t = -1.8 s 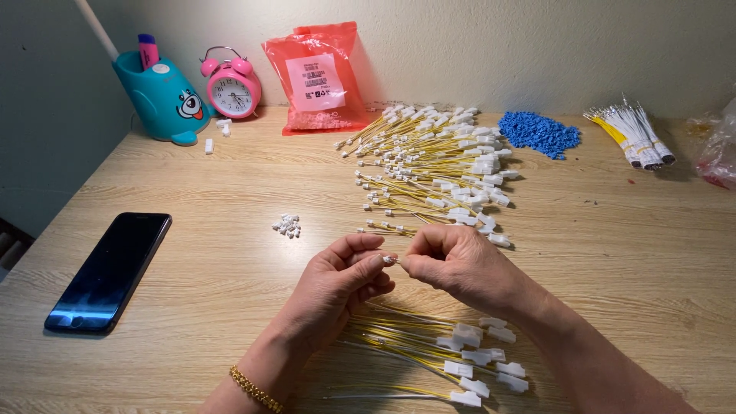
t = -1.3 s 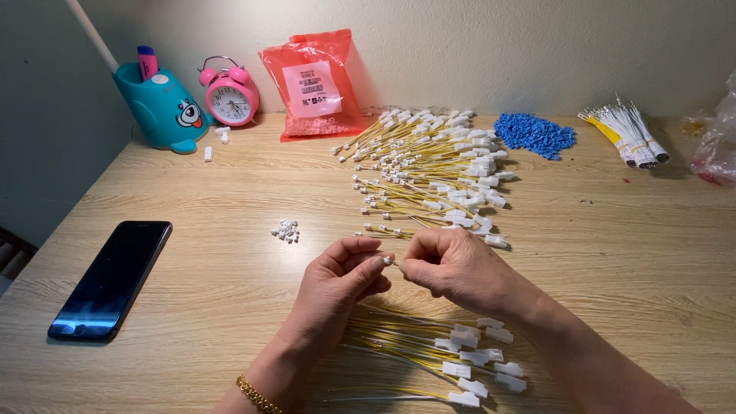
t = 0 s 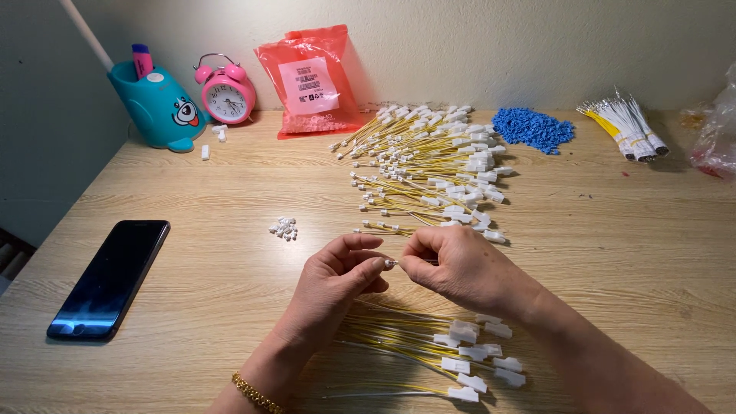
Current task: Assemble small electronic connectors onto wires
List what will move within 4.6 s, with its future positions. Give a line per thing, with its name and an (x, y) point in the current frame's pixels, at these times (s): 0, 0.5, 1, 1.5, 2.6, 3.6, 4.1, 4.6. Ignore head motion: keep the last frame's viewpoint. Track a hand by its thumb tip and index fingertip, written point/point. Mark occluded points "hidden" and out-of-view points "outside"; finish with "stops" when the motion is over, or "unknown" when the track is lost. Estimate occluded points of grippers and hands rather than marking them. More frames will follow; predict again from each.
left hand: (382, 262)/(380, 244) (381, 259)/(386, 249) (380, 260)/(382, 246) (380, 261)/(382, 246) (380, 265)/(382, 247) (383, 261)/(379, 241) (375, 250)/(380, 261) (378, 253)/(380, 263)
right hand: (404, 264)/(412, 276) (398, 255)/(404, 268) (400, 258)/(405, 270) (401, 257)/(406, 270) (404, 264)/(407, 274) (401, 261)/(399, 267) (393, 250)/(394, 260) (393, 255)/(399, 270)

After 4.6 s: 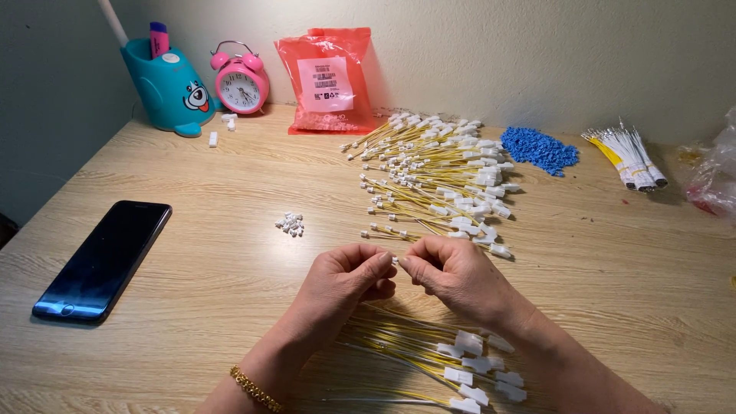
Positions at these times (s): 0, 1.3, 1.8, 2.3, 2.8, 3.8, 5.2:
yellow and white wire pair with plug: (401, 261) (396, 258) (391, 255) (427, 238) stops
small white connector housing: (394, 261) (388, 254) (385, 251) (379, 237) (373, 223) stops
yellow and white wire pair with plug: hidden hidden hidden hidden (450, 327) (456, 311) (458, 252)
left hand: (390, 257)/(390, 267) (380, 244)/(383, 267) (378, 246)/(379, 254) (388, 257)/(391, 240) (419, 321)/(409, 323) (418, 324)/(418, 314) (450, 235)/(432, 249)
right hand: (404, 261)/(408, 276) (397, 260)/(397, 269) (393, 257)/(389, 265) (440, 291)/(434, 281) (478, 327)/(475, 321) (493, 301)/(492, 304) (487, 261)/(486, 248)

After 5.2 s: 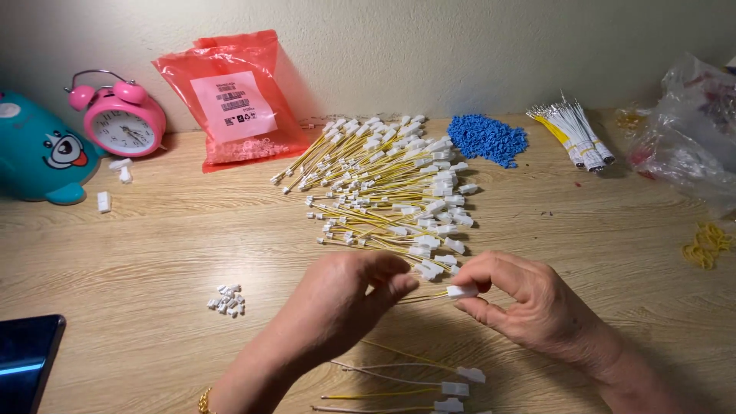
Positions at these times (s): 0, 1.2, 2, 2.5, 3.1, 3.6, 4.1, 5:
yellow and white wire pair with plug: (425, 297) (412, 324) (370, 309) stops
left hand: (413, 281)/(397, 297) (357, 332)/(344, 349) (335, 300)/(345, 306) (354, 313)/(354, 323) (361, 318)/(363, 316) (356, 315)/(358, 320) (359, 315)/(360, 324) (234, 343)/(259, 320)
right hand: (457, 300)/(455, 288) (469, 315)/(467, 318) (369, 313)/(369, 325) (369, 318)/(362, 327) (372, 310)/(373, 322) (370, 312)/(372, 325) (372, 314)/(372, 324) (375, 316)/(376, 325)

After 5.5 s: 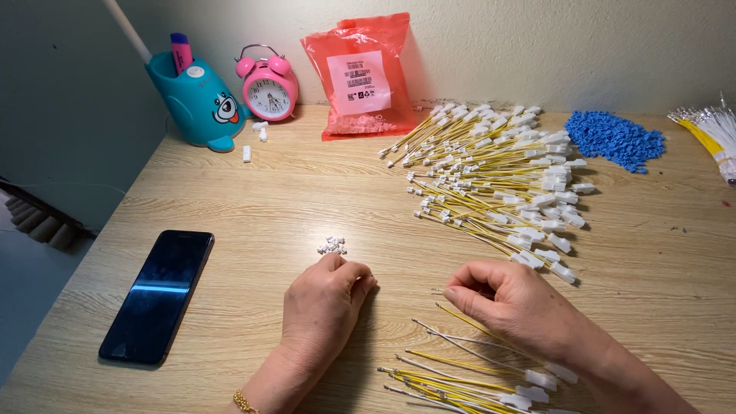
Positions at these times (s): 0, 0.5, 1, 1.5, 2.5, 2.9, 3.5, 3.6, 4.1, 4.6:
yellow and white wire pair with plug: (443, 292) (464, 283) (462, 286) (463, 289) (473, 293) (471, 294) (466, 297) (465, 296) (470, 294) (466, 300)
small white connector housing: hidden (443, 280) (448, 286) (448, 288) (452, 297) (451, 295) (450, 294) (450, 294) (452, 294) (455, 300)
left hand: (371, 281)/(363, 284) (438, 282)/(438, 280) (441, 289)/(442, 284) (440, 292)/(441, 284) (443, 298)/(446, 291) (441, 296)/(444, 290) (439, 294)/(444, 288) (441, 295)/(446, 288) (443, 294)/(445, 288) (446, 301)/(445, 283)
right hand: (448, 294)/(451, 306) (464, 287)/(466, 300) (462, 289)/(466, 302) (464, 290)/(467, 305) (467, 296)/(474, 311) (463, 297)/(473, 312) (461, 302)/(463, 315) (457, 295)/(465, 314) (466, 298)/(469, 311) (458, 301)/(471, 319)

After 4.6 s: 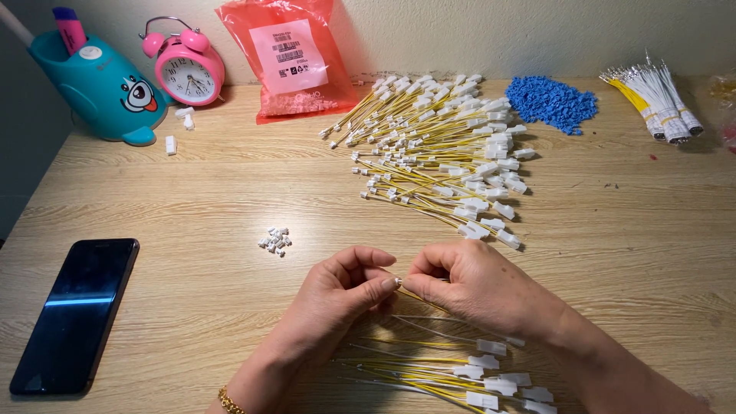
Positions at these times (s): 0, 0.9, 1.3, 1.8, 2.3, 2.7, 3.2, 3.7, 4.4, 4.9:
yellow and white wire pair with plug: (406, 281) (409, 272) (422, 273) (412, 269) (405, 243) (416, 220) stops
small white connector housing: (398, 282) (394, 273) (401, 278) (395, 271) (390, 242) (367, 207) stops
yellow and white wire pair with plug: (446, 316) (446, 316) (446, 316) (446, 316) (446, 316) (449, 313) (468, 297) (449, 291) (379, 270) (374, 266)
left hand: (393, 282)/(392, 264) (389, 276)/(388, 257) (396, 281)/(394, 261) (389, 274)/(389, 253) (394, 245)/(385, 221) (373, 217)/(371, 201) (453, 287)/(450, 263) (421, 293)/(415, 315) (369, 272)/(370, 288) (363, 269)/(364, 267)
right hand: (404, 281)/(419, 298) (409, 278)/(414, 287) (409, 281)/(418, 292) (402, 271)/(409, 287) (408, 250)/(407, 253) (501, 341)/(496, 316) (499, 314)/(493, 297) (494, 312)/(491, 282) (373, 275)/(369, 279) (377, 272)/(372, 278)

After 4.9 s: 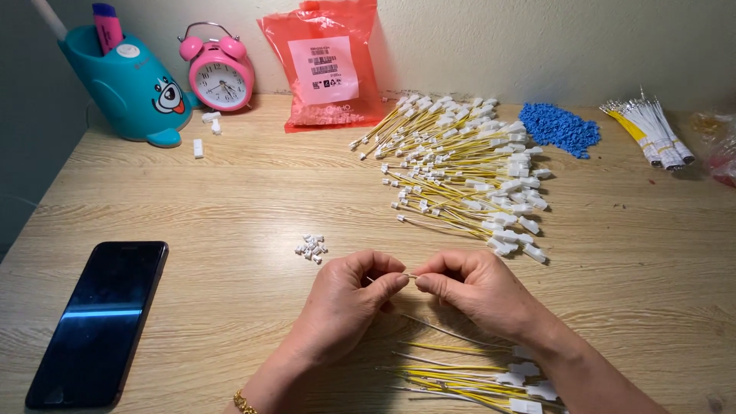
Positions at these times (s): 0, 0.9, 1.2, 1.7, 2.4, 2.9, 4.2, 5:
left hand: (406, 278)/(406, 276) (400, 278)/(403, 286) (402, 279)/(404, 287) (401, 281)/(401, 292) (401, 281)/(403, 276) (403, 281)/(405, 288) (402, 275)/(404, 288) (314, 261)/(316, 257)
right hand: (417, 282)/(412, 287) (419, 276)/(418, 287) (419, 279)/(422, 292) (421, 277)/(422, 287) (424, 274)/(427, 287) (423, 277)/(427, 292) (420, 284)/(415, 276) (426, 279)/(425, 289)

